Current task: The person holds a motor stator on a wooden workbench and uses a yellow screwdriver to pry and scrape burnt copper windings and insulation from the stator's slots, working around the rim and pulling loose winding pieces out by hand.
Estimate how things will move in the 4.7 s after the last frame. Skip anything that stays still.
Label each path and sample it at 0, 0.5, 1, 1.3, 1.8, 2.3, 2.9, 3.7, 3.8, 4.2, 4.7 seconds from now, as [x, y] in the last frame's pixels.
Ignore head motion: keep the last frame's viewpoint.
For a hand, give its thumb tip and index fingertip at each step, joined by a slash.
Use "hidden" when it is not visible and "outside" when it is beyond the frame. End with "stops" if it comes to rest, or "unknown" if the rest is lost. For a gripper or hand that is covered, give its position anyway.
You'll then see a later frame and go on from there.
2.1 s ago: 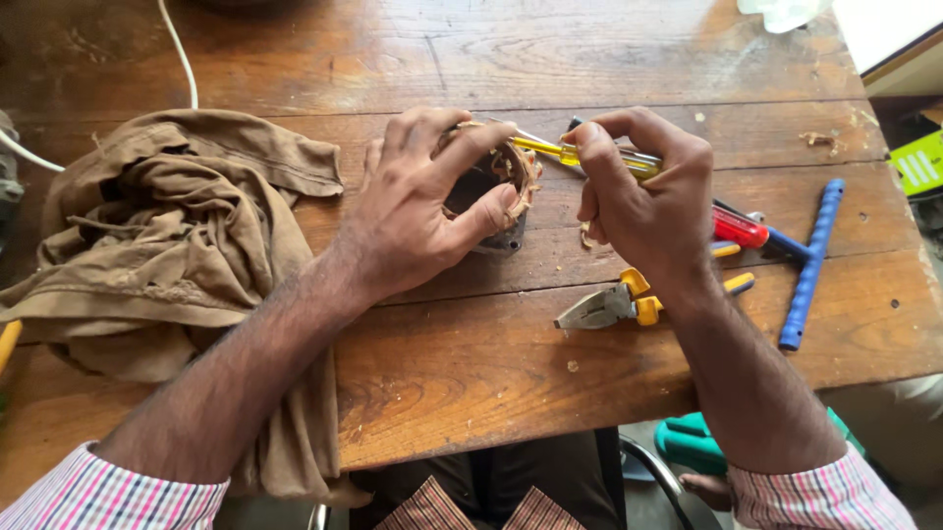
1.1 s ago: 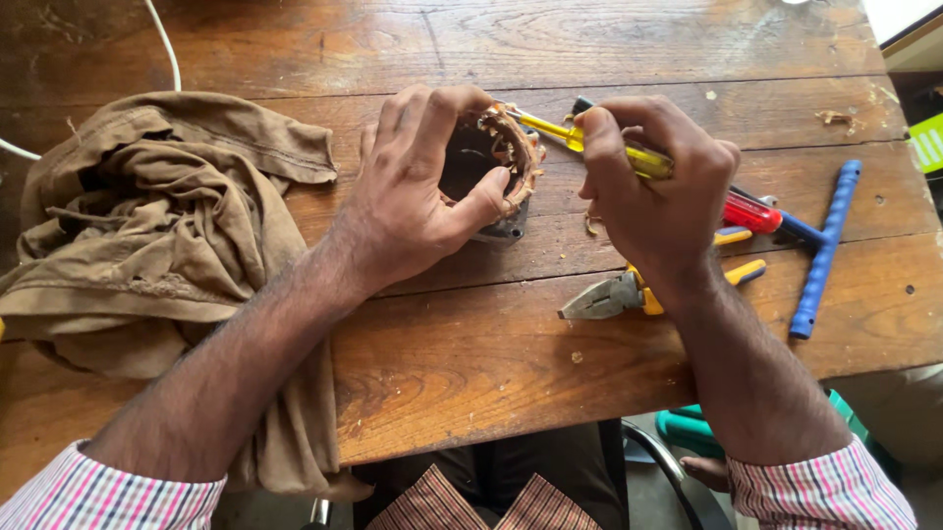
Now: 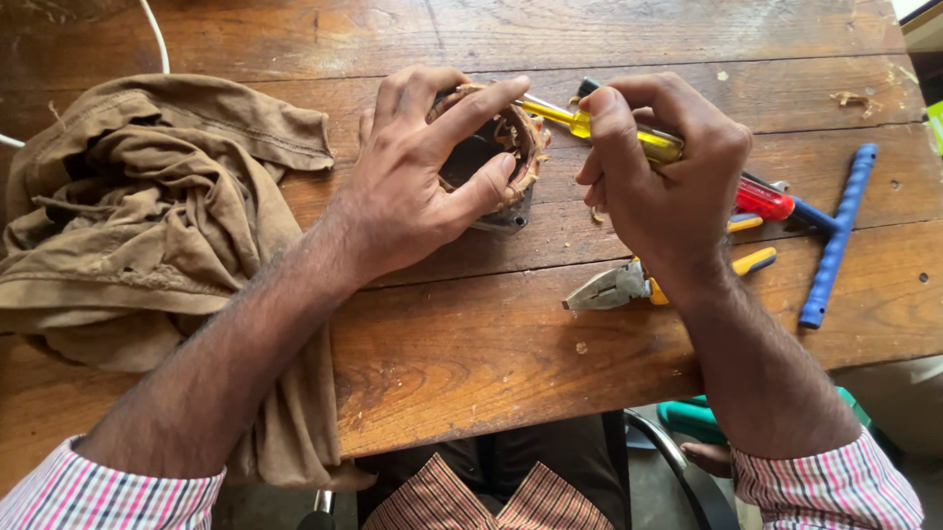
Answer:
yellow screwdriver: [604, 130] [604, 130] [608, 129] [604, 132] [574, 134] [603, 130] [612, 112] [615, 114] [611, 119] [601, 127] [669, 72]
left hand: [503, 173]/[518, 83] [509, 174]/[519, 92] [508, 173]/[518, 93] [504, 172]/[515, 96] [498, 167]/[513, 82] [501, 170]/[509, 82] [502, 173]/[513, 89] [498, 174]/[515, 94] [498, 174]/[515, 94] [495, 167]/[509, 97] [503, 167]/[496, 109]
right hand: [602, 95]/[591, 106] [605, 94]/[593, 104] [609, 93]/[595, 108] [601, 97]/[587, 110] [570, 103]/[553, 121] [607, 98]/[599, 113] [616, 79]/[602, 108] [619, 81]/[602, 109] [615, 86]/[599, 112] [602, 88]/[587, 110] [661, 63]/[651, 75]

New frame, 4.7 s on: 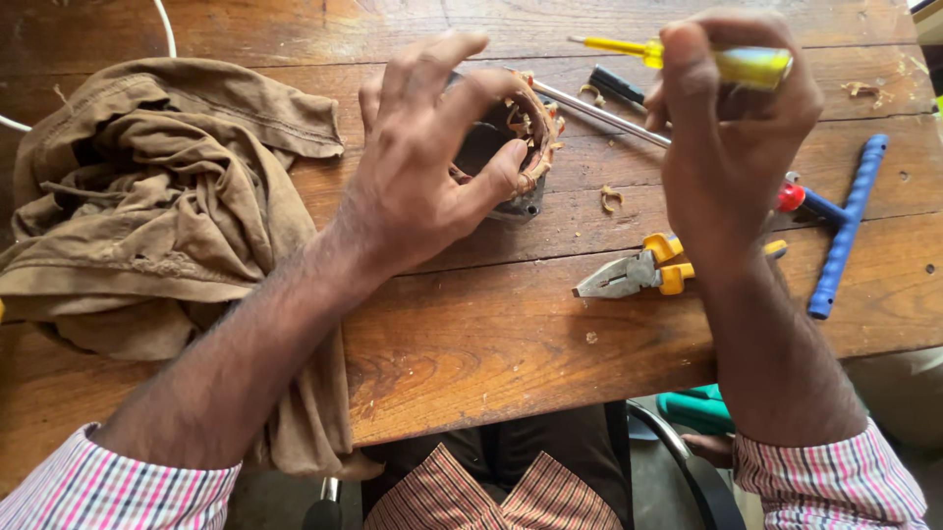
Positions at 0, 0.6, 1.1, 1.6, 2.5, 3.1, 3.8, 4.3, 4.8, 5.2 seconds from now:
motor stator with copper windings: [500, 141] [495, 142] [499, 147] [497, 143] [481, 126] [493, 161] [491, 140] stops
yellow screwdriver: [684, 57] [607, 112] [693, 76] [678, 152] [663, 93] [675, 74] [604, 121] [612, 110] [655, 101] [596, 105]
left hand: [512, 155]/[506, 96] [535, 189]/[515, 155] [534, 202]/[514, 154] [530, 201]/[490, 180] [484, 206]/[474, 64] [534, 226]/[512, 70] [540, 188]/[459, 49] [538, 189]/[462, 52] [539, 188]/[471, 57] [538, 190]/[473, 54]
right hand: [676, 49]/[665, 61] [548, 112]/[551, 111] [655, 59]/[634, 79] [699, 103]/[685, 115] [617, 98]/[674, 81] [643, 77]/[731, 69] [583, 121]/[640, 117] [577, 113]/[625, 109] [614, 103]/[676, 102] [606, 107]/[646, 104]

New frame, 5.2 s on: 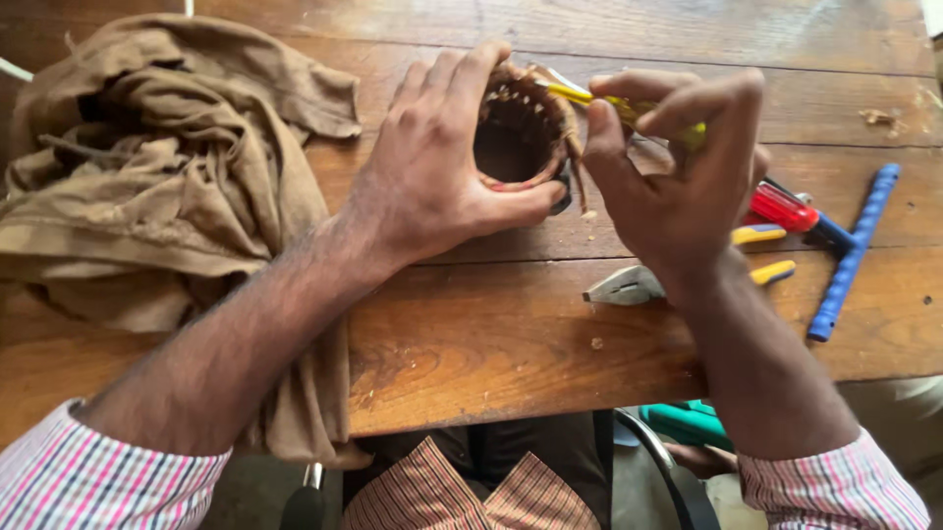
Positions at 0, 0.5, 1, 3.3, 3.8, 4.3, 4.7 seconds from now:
yellow screwdriver: [622, 109] [605, 134] [608, 112] hidden hidden hidden [692, 130]
left hand: [551, 190]/[499, 44] [549, 191]/[495, 47] [548, 196]/[499, 49] [559, 188]/[518, 54] [561, 189]/[543, 58] [545, 193]/[556, 53] [528, 211]/[542, 82]
right hand: [631, 112]/[675, 112] [592, 133]/[626, 136] [585, 123]/[628, 132] [775, 69]/[775, 63] unknown

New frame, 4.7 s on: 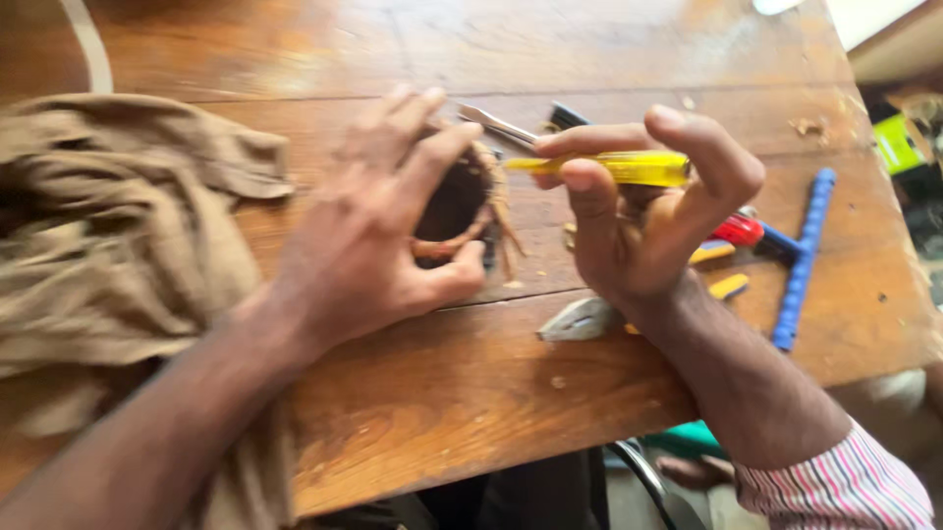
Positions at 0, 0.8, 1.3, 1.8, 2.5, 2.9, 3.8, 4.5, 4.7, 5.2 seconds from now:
yellow screwdriver: [607, 168] [614, 148] [630, 151] [628, 163] [599, 164] [612, 188] [659, 172] [631, 176] [668, 164] [609, 171]
left hand: [471, 254]/[465, 128] [474, 250]/[463, 112] [472, 252]/[457, 104] [473, 251]/[457, 110] [471, 246]/[459, 109] [473, 247]/[455, 103] [474, 250]/[447, 99] [475, 253]/[453, 93] stops
right hand: [581, 167]/[661, 121] [588, 142]/[665, 131] [580, 151]/[655, 128] [547, 150]/[597, 138] [567, 161]/[622, 150] [553, 168]/[619, 151] [560, 164]/[610, 157] [558, 168]/[621, 155] [573, 160]/[592, 150] [562, 155]/[616, 145]

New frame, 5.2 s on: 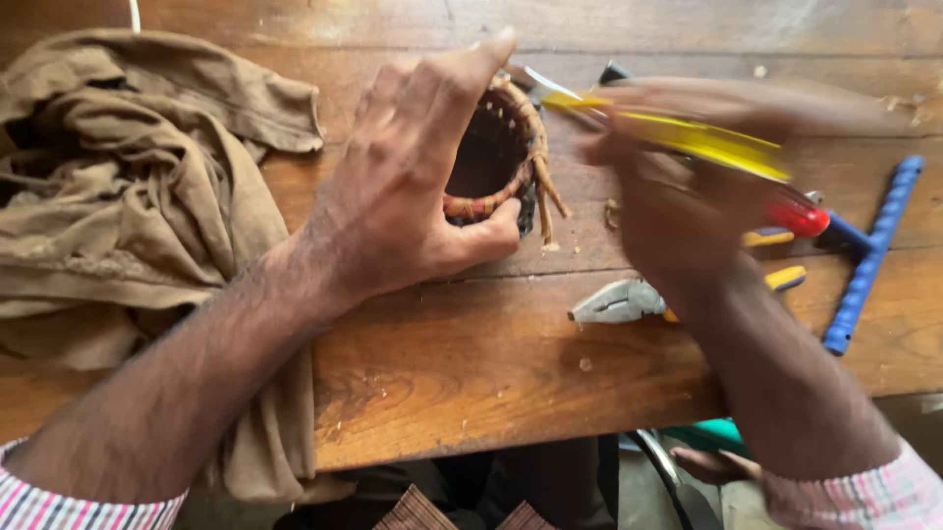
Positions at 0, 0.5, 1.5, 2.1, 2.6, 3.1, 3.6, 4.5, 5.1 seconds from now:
yellow screwdriver: [669, 131] [627, 119] [730, 111] [626, 120] [626, 108] [700, 126] [664, 118] [666, 122] [603, 143]
left hand: [506, 213]/[497, 31] [506, 207]/[497, 42] [504, 202]/[491, 27] [504, 194]/[487, 21] [507, 192]/[489, 20] [506, 200]/[507, 31] [502, 210]/[522, 102] [498, 221]/[521, 109] [518, 220]/[487, 84]
right hand: [616, 110]/[681, 101] [631, 111]/[678, 97] [647, 100]/[675, 76] [616, 109]/[665, 87] [623, 98]/[678, 75] [661, 107]/[768, 87] [627, 104]/[710, 94] [634, 103]/[698, 103] [562, 157]/[617, 119]

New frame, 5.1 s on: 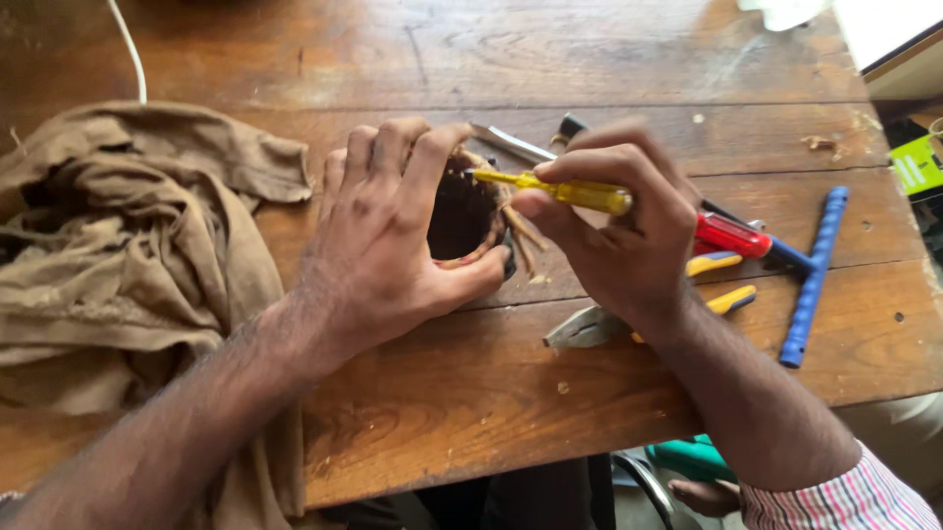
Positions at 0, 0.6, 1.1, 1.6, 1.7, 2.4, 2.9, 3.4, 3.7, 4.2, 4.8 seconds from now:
yellow screwdriver: [557, 188] [554, 186] [611, 167] [635, 166] [637, 186] [638, 183] [604, 188] [605, 150] [603, 191] [573, 221] [569, 166]
left hand: [491, 258]/[456, 140] [511, 245]/[435, 119] [507, 240]/[430, 104] [501, 242]/[432, 102] [499, 240]/[429, 101] [504, 241]/[429, 99] [503, 242]/[433, 102] [478, 294]/[466, 118] [495, 286]/[465, 139] [506, 281]/[444, 121] [510, 279]/[455, 128]
right hand: [524, 201]/[566, 168] [534, 179]/[577, 170] [579, 152]/[624, 154] [602, 144]/[609, 143] [556, 166]/[560, 159] [592, 160]/[626, 159] [527, 156]/[554, 156] [587, 147]/[642, 131] [592, 178]/[651, 162] [535, 221]/[591, 196] [548, 170]/[573, 157]

